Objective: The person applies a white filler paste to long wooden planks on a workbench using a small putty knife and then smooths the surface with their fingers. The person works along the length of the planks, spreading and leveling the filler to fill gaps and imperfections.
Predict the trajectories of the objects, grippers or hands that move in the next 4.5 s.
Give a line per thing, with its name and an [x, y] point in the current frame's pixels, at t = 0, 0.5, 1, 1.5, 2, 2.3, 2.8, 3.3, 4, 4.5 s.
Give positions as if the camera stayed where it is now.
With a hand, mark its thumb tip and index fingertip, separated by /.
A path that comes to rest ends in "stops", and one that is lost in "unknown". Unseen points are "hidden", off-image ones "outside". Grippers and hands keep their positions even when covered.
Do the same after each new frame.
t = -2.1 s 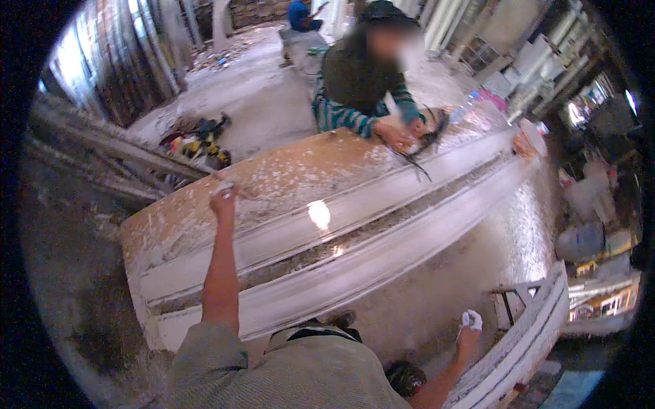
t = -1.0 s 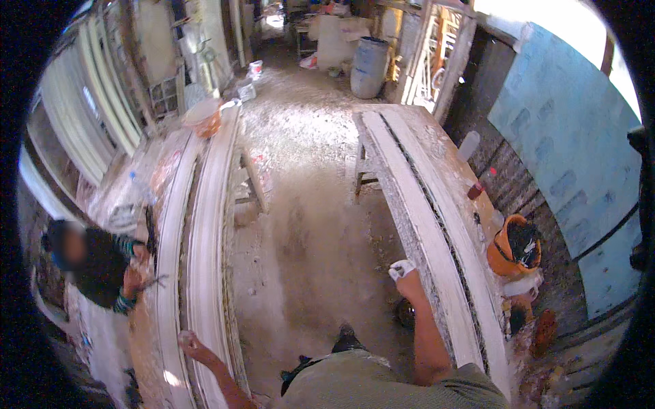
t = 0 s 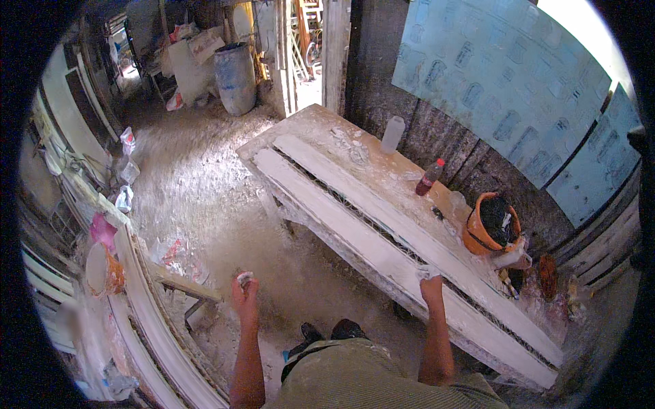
thin dark string: hidden hidden hidden hidden hidden hidden hidden [494, 294] [498, 290] [459, 279]
left hand: [254, 282]/[247, 274] [247, 284]/[242, 280] [226, 253]/[221, 252] [250, 257]/[246, 255] [282, 299]/[280, 294] [310, 286]/[308, 281] [381, 268]/[375, 262] [402, 277]/[397, 272] [392, 286]/[385, 282] [431, 287]/[425, 275]
right hand: [423, 278]/[421, 269] [371, 246]/[366, 238] [278, 198]/[280, 197] [317, 224]/[323, 221] [401, 297]/[406, 292] [433, 320]/[440, 302] [466, 344]/[473, 341] [492, 304]/[498, 302] [499, 300]/[503, 295] [472, 290]/[474, 280]

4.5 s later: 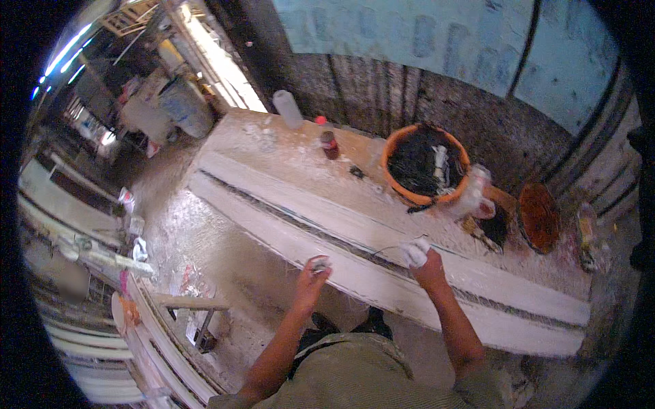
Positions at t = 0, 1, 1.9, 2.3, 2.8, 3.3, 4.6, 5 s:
thin dark string: [387, 249] [231, 306] [236, 294] [236, 296] [242, 303] [241, 302] [215, 313] [201, 285]
left hand: [329, 271]/[324, 256] [227, 315]/[228, 311] [234, 297]/[230, 294] [233, 301]/[230, 299] [228, 305]/[229, 303] [233, 303]/[235, 301] [197, 312]/[198, 310] [187, 287]/[187, 286]
right hand: [406, 261]/[404, 249] [234, 300]/[228, 297] [236, 294]/[233, 289] [236, 290]/[233, 286] [243, 292]/[241, 289] [241, 289]/[241, 284] [220, 308]/[223, 306] [211, 282]/[210, 274]

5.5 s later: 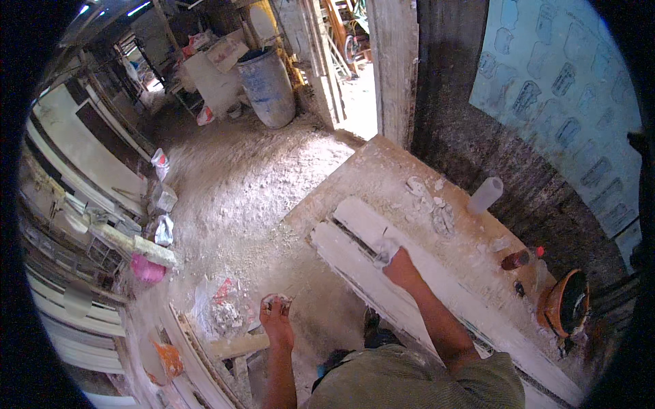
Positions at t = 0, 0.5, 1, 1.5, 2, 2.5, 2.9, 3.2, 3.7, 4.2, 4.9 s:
thin dark string: [278, 304] [293, 234] [303, 191] [299, 214] [286, 236] [303, 203] [314, 167] [312, 151] [301, 161] [315, 173] [315, 176]
left hand: [278, 299]/[273, 295] [298, 232]/[296, 228] [308, 194]/[311, 192] [301, 217]/[305, 216] [287, 244]/[291, 243] [304, 212]/[307, 212] [319, 168]/[320, 168] [316, 149]/[318, 149] [308, 162]/[309, 163] [322, 176]/[323, 175] [320, 178]/[321, 177]
right hand: [384, 262]/[379, 247] [405, 224]/[415, 215] [325, 210]/[333, 209] [310, 238]/[319, 238] [287, 249]/[294, 252] [303, 241]/[309, 242] [310, 235]/[313, 243] [326, 201]/[331, 204] [356, 154]/[363, 151] [359, 195]/[366, 187] [351, 217]/[358, 220]

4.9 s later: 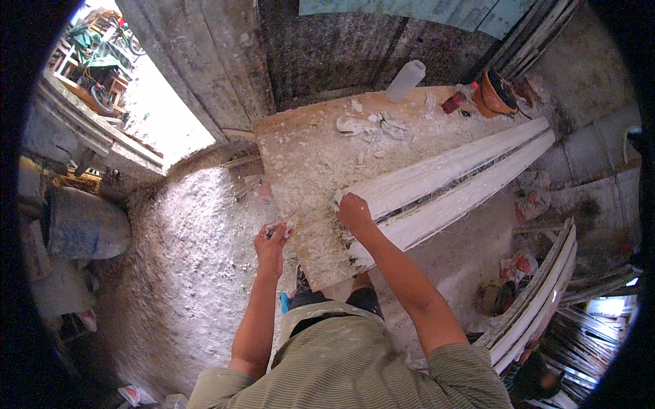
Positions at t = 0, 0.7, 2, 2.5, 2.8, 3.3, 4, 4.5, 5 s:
thin dark string: [274, 231] [309, 210] hidden hidden hidden hidden hidden hidden hidden
left hand: [283, 225]/[279, 224] [319, 204]/[317, 203] [324, 215]/[321, 214] [322, 221]/[319, 220] [318, 225]/[315, 224] [319, 225]/[315, 224] [316, 225]/[314, 222] [307, 223]/[301, 222] [366, 218]/[369, 191]
right hand: [339, 212]/[345, 207] [335, 204]/[337, 196] [358, 200]/[361, 201] [394, 180]/[390, 174] [424, 165]/[417, 161] [342, 226]/[352, 213] [320, 226]/[329, 223] [400, 184]/[400, 188] [387, 183]/[391, 189]

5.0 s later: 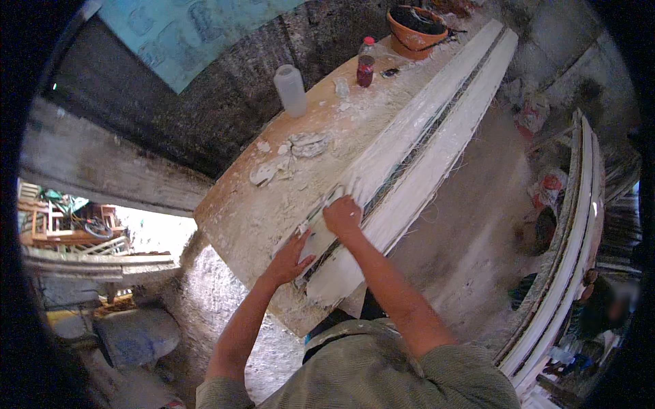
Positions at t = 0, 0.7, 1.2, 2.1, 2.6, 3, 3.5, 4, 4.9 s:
left hand: [314, 258]/[307, 229] [368, 212]/[368, 187] [281, 299]/[274, 275] [269, 311]/[259, 292] [308, 298]/[302, 289] [309, 302]/[305, 294] [310, 306]/[297, 288] [358, 279]/[352, 249] [337, 315]/[338, 291]
right hand: [325, 209]/[336, 209] [391, 172]/[398, 164] [300, 279]/[312, 262] [320, 261]/[332, 251] [324, 297]/[338, 289] [317, 300]/[326, 296] [375, 235]/[380, 233] [385, 214]/[390, 217] [352, 253]/[363, 252]

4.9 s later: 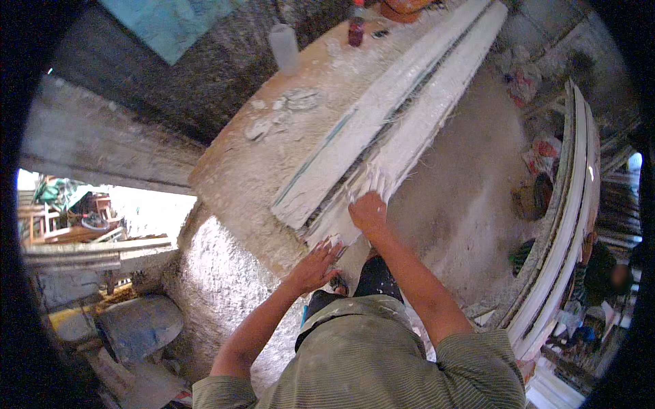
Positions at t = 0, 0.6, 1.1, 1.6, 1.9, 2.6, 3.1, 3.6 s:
thin dark string: hidden hidden hidden [269, 115] [302, 187] [315, 251] [322, 260] hidden
left hand: [340, 270]/[340, 243] [309, 257]/[302, 235] [292, 116]/[279, 113] [278, 120]/[274, 122] [299, 187]/[292, 186] [318, 257]/[313, 256] [326, 262]/[323, 261] [307, 252]/[302, 251]
right hand: [352, 204]/[363, 203] [340, 244]/[349, 229] [383, 190]/[381, 177] [410, 159]/[409, 147] [330, 194]/[326, 181] [332, 244]/[328, 238] [345, 255]/[342, 247] [343, 226]/[345, 218]

